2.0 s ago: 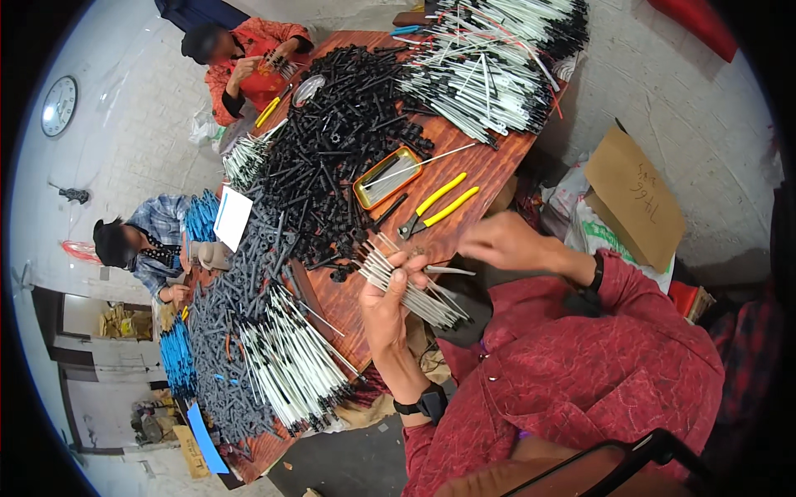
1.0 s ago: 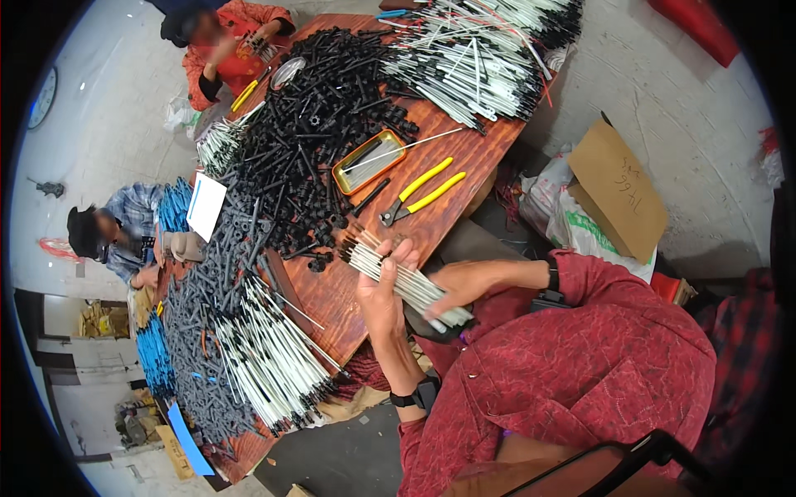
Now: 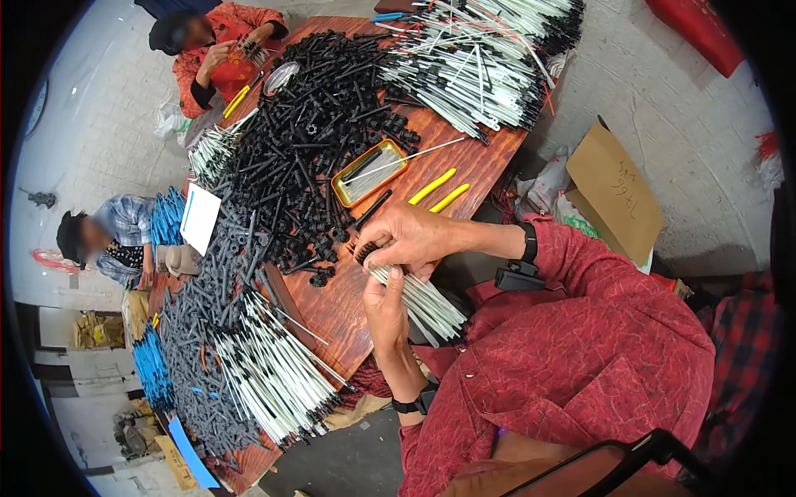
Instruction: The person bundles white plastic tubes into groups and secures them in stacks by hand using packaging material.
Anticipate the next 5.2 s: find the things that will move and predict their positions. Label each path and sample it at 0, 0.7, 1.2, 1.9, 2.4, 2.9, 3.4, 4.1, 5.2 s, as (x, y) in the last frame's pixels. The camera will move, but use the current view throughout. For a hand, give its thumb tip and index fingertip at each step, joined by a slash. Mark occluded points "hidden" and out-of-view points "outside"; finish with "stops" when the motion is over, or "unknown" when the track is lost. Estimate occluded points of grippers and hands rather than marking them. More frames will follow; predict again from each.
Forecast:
single thin white rod: (404, 159) (405, 159) (386, 121) (404, 124) stops
right hand: (376, 264)/(364, 258) (425, 154)/(425, 148) (394, 140)/(393, 138) (335, 157)/(337, 154) (361, 167)/(367, 164) (359, 177)/(355, 175) (381, 228)/(370, 232) (374, 233)/(362, 232) (373, 237)/(364, 236)

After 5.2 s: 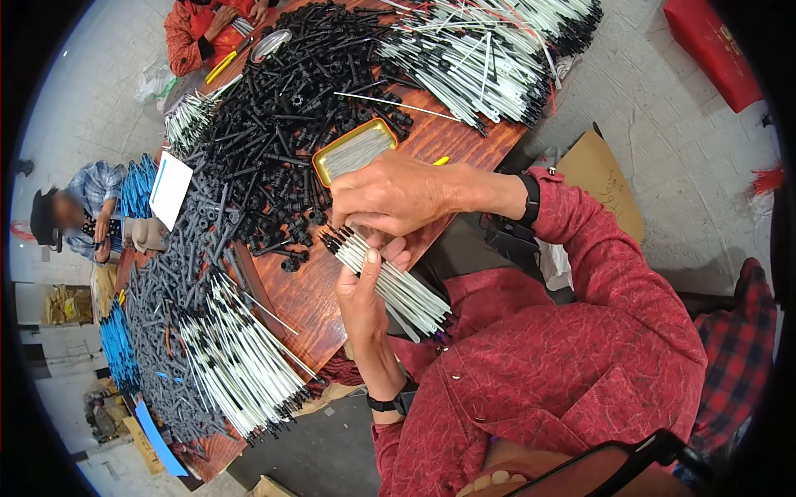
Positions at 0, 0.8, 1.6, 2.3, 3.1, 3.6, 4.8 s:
short thin metal wire: (343, 229) (338, 232) (336, 234) (342, 229) (335, 230) (335, 232) (327, 237)
left hand: (372, 252)/(375, 236) (367, 251)/(373, 233) (366, 250)/(374, 235) (333, 245)/(362, 225) (333, 251)/(361, 234) (332, 251)/(359, 234) (333, 249)/(366, 232)
right hand: (356, 224)/(346, 222) (345, 229)/(342, 224) (347, 229)/(340, 232) (346, 224)/(339, 229) (345, 224)/(337, 227) (344, 225)/(336, 229) (335, 234)/(333, 231)

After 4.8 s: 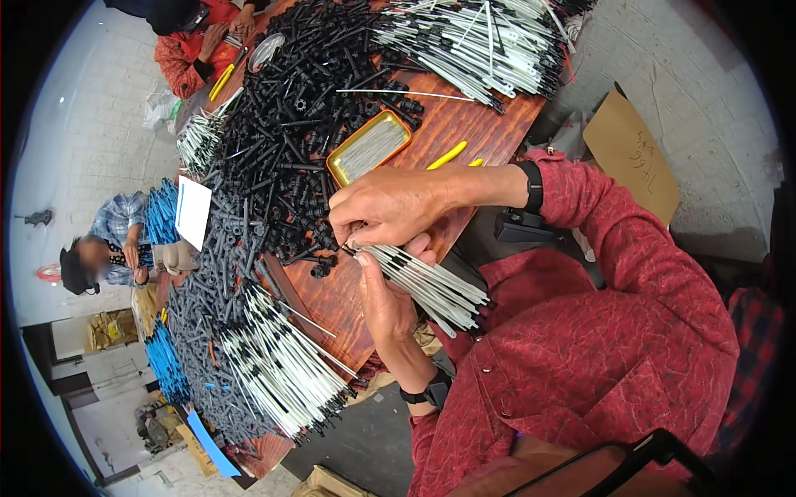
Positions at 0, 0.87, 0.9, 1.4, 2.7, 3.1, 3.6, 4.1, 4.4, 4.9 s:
bundle of white rods with black tips: (423, 283) (424, 282) (424, 282) (406, 282) (431, 303) (418, 303) (413, 306) stops
yellow-handled cutting pliers: (450, 158) (450, 158) (450, 158) (427, 187) (449, 168) stops
left hand: (358, 255)/(391, 232) (407, 257)/(401, 241) (407, 258)/(400, 241) (401, 287)/(395, 268) (439, 299)/(441, 281) (426, 303)/(429, 287) (422, 304)/(420, 288) (419, 303)/(418, 287) (420, 299)/(421, 282) (421, 299)/(423, 282)
right hand: (357, 242)/(355, 239) (378, 237)/(377, 228) (379, 237)/(378, 229) (441, 199)/(431, 188) (450, 315)/(431, 309) (436, 323)/(421, 321) (444, 329)/(428, 316) (468, 305)/(447, 283) (365, 163)/(365, 160) (364, 148)/(371, 142)

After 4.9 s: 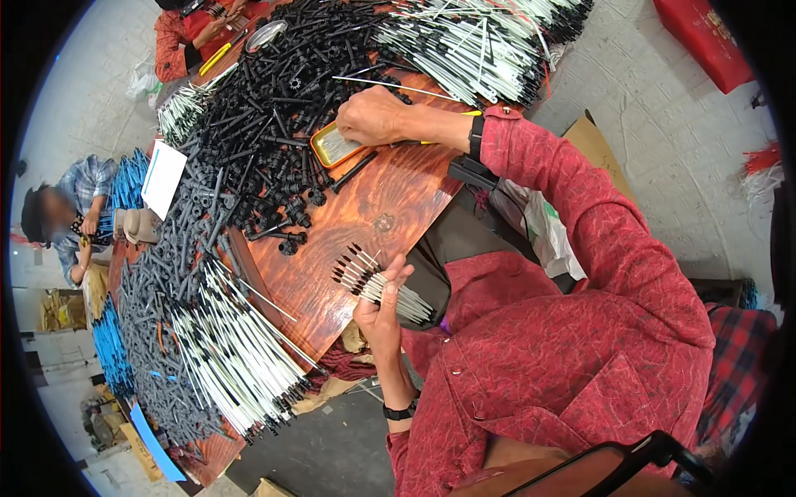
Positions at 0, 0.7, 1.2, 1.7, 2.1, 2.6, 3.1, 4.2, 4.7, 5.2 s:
short thin metal wire: hidden (360, 229) (363, 235) (360, 241) (357, 243) (349, 249) (348, 252) (344, 263) stops
right hand: (348, 132)/(355, 128) (376, 216)/(363, 222) (380, 230)/(362, 237) (376, 236)/(356, 239) (370, 242)/(353, 240) (367, 249)/(350, 250) (369, 257)/(349, 254) (356, 264)/(347, 257) (356, 263)/(350, 253) (365, 262)/(358, 247)

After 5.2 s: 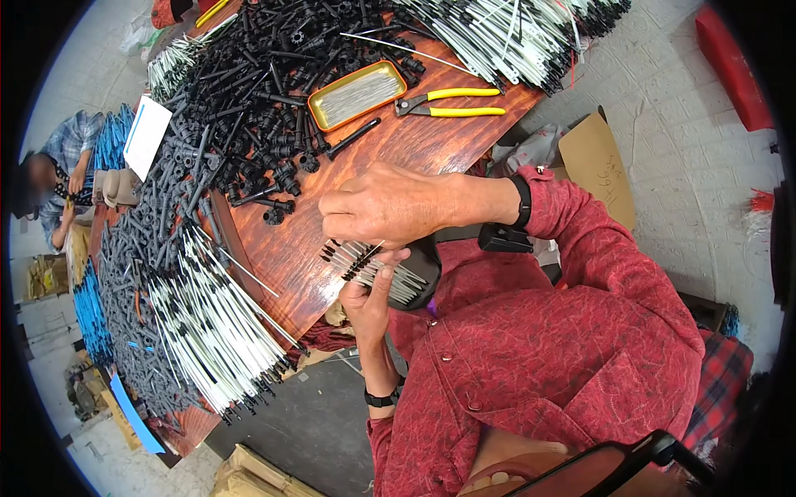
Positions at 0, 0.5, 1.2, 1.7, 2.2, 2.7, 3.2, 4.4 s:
bundle of white rods with black tips: (373, 270) (372, 270) (372, 271) (372, 271) (373, 270) (373, 268) (372, 267) (357, 287)
left hand: (387, 267)/(389, 252) (389, 268)/(390, 254) (390, 269)/(391, 255) (391, 270)/(393, 257) (392, 269)/(396, 253) (392, 270)/(393, 257) (392, 270)/(393, 257) (368, 297)/(370, 290)
right hand: (358, 239)/(351, 224) (344, 245)/(342, 236) (345, 242)/(338, 237) (343, 240)/(340, 231) (348, 240)/(330, 238) (359, 229)/(353, 223) (356, 230)/(352, 222) (347, 265)/(330, 257)

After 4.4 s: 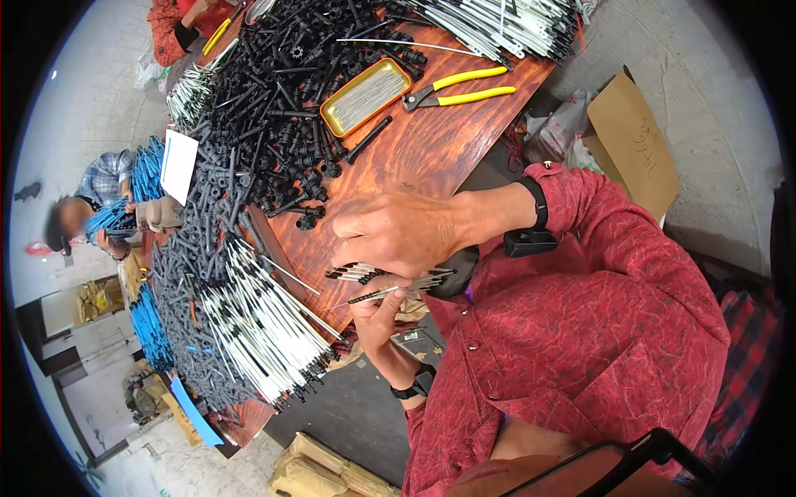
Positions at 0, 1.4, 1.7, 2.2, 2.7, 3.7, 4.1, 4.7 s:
bundle of white rods with black tips: (386, 281) (386, 297) (391, 278) (384, 274) (381, 274) (384, 273) stops
left hand: (400, 288)/(401, 281) (400, 302)/(396, 303) (400, 294)/(396, 288) (391, 281)/(351, 253) (387, 280)/(331, 252) (386, 280)/(335, 253) (392, 278)/(339, 251) (396, 277)/(344, 250)
right hand: (369, 263)/(353, 258) (370, 276)/(346, 270) (371, 251)/(341, 262) (365, 236)/(342, 245) (361, 241)/(340, 241) (363, 237)/(354, 231) (366, 239)/(364, 233) (377, 237)/(371, 231)

